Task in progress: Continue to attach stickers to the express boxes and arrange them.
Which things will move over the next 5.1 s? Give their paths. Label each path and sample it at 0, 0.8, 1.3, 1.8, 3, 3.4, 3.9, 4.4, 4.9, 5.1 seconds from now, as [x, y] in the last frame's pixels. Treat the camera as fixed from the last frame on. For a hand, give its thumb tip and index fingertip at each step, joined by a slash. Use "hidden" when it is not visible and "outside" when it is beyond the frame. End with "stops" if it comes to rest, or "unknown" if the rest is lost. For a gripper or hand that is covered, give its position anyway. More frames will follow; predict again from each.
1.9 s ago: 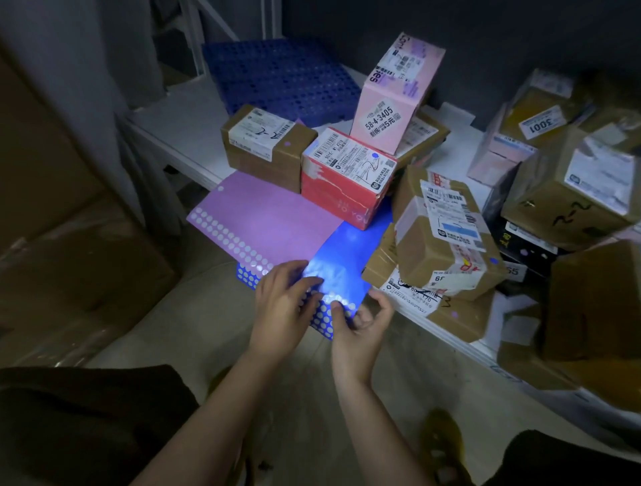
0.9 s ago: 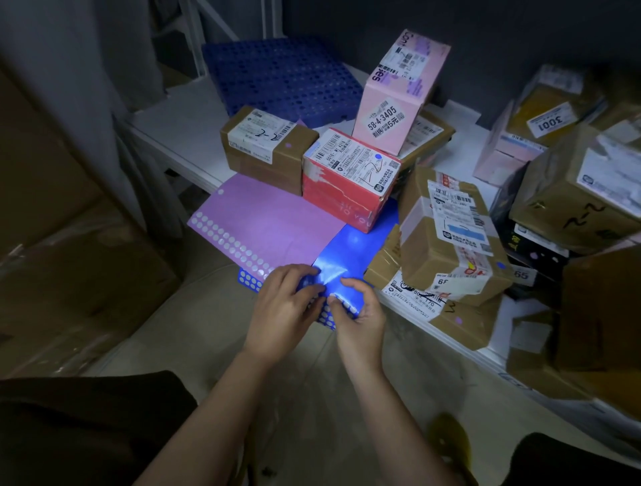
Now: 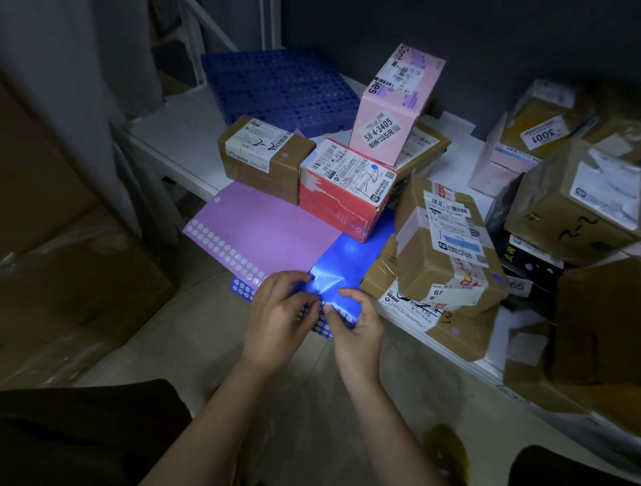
brown box with amber tape and blue-striped label: [601, 323] [601, 323] [600, 323] [587, 320] outside outside stops
brown box marked 2-2 on its side: [581, 203] [581, 203] [581, 203] [581, 203] [581, 203] [595, 195] [568, 199] outside outside outside
blue dot sticker: [322, 302] [429, 341] outside outside hidden hidden hidden hidden hidden hidden
left hand: [317, 300]/[315, 298] [422, 335]/[414, 337] outside outside/[630, 291] outside outside [590, 185]/[572, 180] outside outside outside
right hand: [328, 306]/[337, 293] [432, 337]/[435, 345] outside outside outside outside outside outside outside outside

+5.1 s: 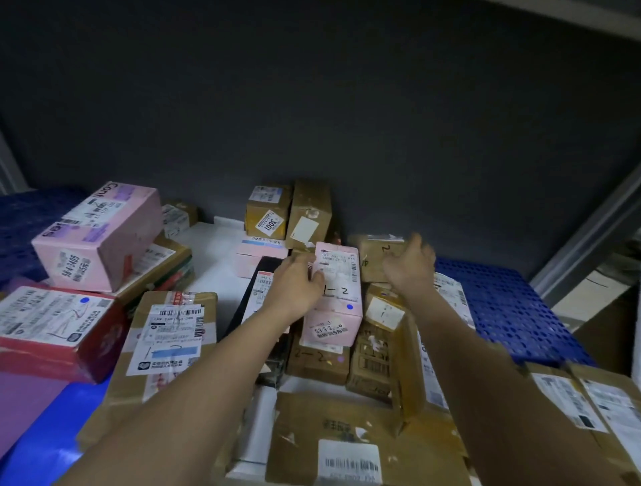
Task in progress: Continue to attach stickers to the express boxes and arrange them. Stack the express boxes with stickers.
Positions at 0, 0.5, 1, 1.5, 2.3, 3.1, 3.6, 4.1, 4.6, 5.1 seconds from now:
brown box with blue-striped label marked 3-3: [309, 215] [306, 209] [313, 186] [269, 276] [341, 376] [354, 375] stops
left hand: [320, 269]/[318, 254] [267, 233]/[264, 216] [255, 226]/[257, 216] [220, 295]/[204, 275] [307, 398]/[309, 390] outside outside outside outside outside
right hand: [387, 257]/[410, 235] [285, 207]/[327, 191] [304, 195]/[354, 179] [311, 319]/[314, 291] [381, 442]/[394, 406] outside outside outside outside outside

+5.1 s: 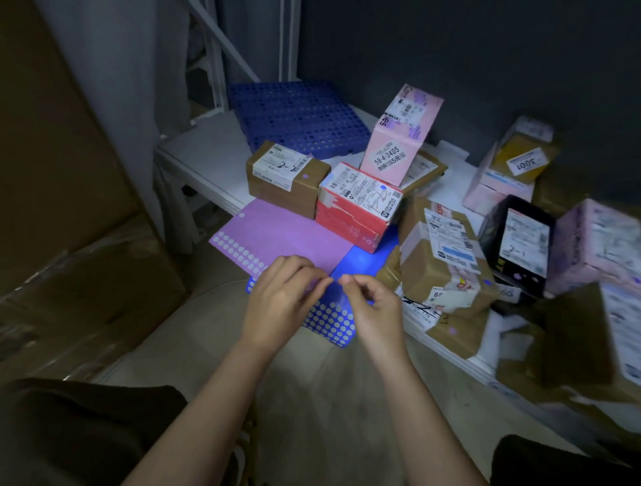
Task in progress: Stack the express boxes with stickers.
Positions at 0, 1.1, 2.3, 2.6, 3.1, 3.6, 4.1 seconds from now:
brown box with blue-striped label marked 3-3: [599, 341] [594, 333] [604, 337] [610, 327] hidden hidden hidden
small yellow-taped box labelled 3001: [527, 150] [527, 150] [527, 150] [527, 150] [527, 150] [523, 143] [526, 129]
purple dot sticker: [335, 280] outside outside hidden hidden hidden hidden
left hand: [326, 275]/[320, 274] outside outside outside [525, 188]/[512, 166] [489, 169]/[473, 149] [505, 143]/[479, 137]
right hand: [341, 279]/[337, 284] outside outside outside [543, 190]/[539, 188] [500, 141]/[563, 125] [512, 148]/[588, 113]

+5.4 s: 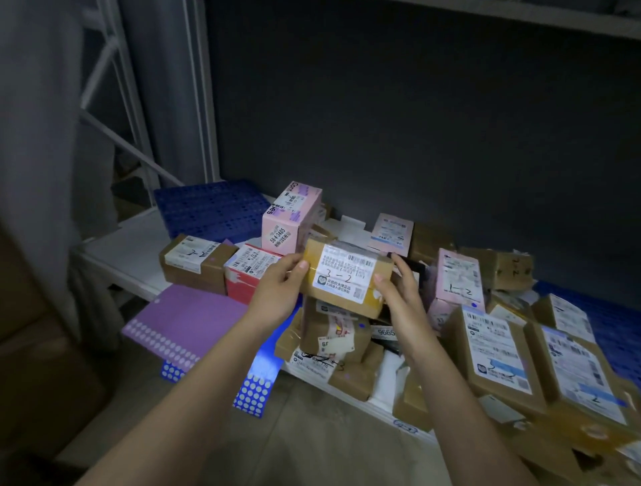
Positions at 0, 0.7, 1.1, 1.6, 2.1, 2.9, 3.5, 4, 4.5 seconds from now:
purple dot sticker: hidden hidden hidden hidden [211, 358] [203, 339] [258, 324] [344, 305] [379, 261]
left hand: [303, 261]/[313, 257] [281, 295]/[286, 275] [179, 353]/[178, 341] [193, 360]/[201, 352] [202, 357]/[206, 358] [195, 340]/[198, 343] [249, 318]/[243, 321] [340, 300]/[331, 299] [353, 249]/[344, 230]
right hand: [375, 274]/[392, 249] [339, 306]/[366, 255] [222, 367]/[229, 350] [206, 364]/[210, 353] [215, 362]/[215, 352] [219, 359]/[221, 347] [264, 319]/[257, 329] [342, 302]/[336, 306] [383, 257]/[378, 261]

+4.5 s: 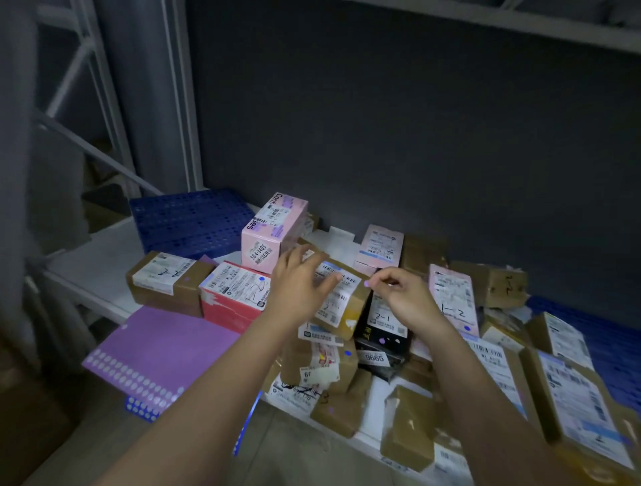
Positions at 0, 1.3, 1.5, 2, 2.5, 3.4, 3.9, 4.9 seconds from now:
small yellow-taped box labelled 3001: [335, 293] [341, 293] [342, 290] [411, 260] [402, 275] [338, 228] [343, 241] [343, 242]
tall pink box labelled 58-4-3405: [274, 230] [274, 230] [274, 230] [274, 230] [274, 230] [280, 218] [236, 194] [251, 190]
long brown box marked 1-3: [311, 222] [311, 222] [311, 222] [311, 222] [311, 222] [311, 222] [311, 222] [298, 231]
left hand: [338, 271]/[329, 249] [333, 300]/[333, 266] [326, 298]/[332, 265] [344, 293]/[344, 264] [344, 293]/[343, 266] [294, 229]/[269, 208] [247, 204]/[222, 187] [259, 204]/[222, 170]
right hand: [370, 279]/[365, 283] [350, 313]/[376, 257] [349, 310]/[368, 252] [404, 287]/[447, 246] [396, 299]/[437, 262] [324, 234]/[353, 219] [299, 217]/[311, 204] [292, 227]/[274, 210]

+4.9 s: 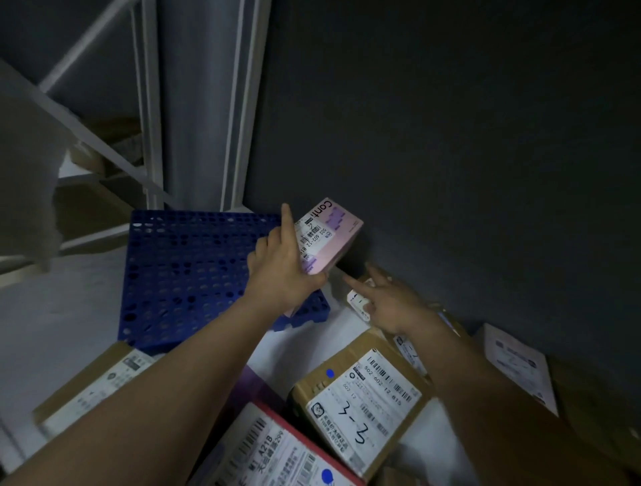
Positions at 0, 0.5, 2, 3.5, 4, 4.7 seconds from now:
tall pink box labelled 58-4-3405: [320, 240] [312, 246] [386, 460] stops
long brown box marked 1-3: [366, 304] [391, 300] outside outside outside outside
left hand: [332, 271]/[283, 200] [320, 278]/[273, 203] unknown
right hand: [367, 306]/[343, 272] [378, 305]/[376, 268] unknown

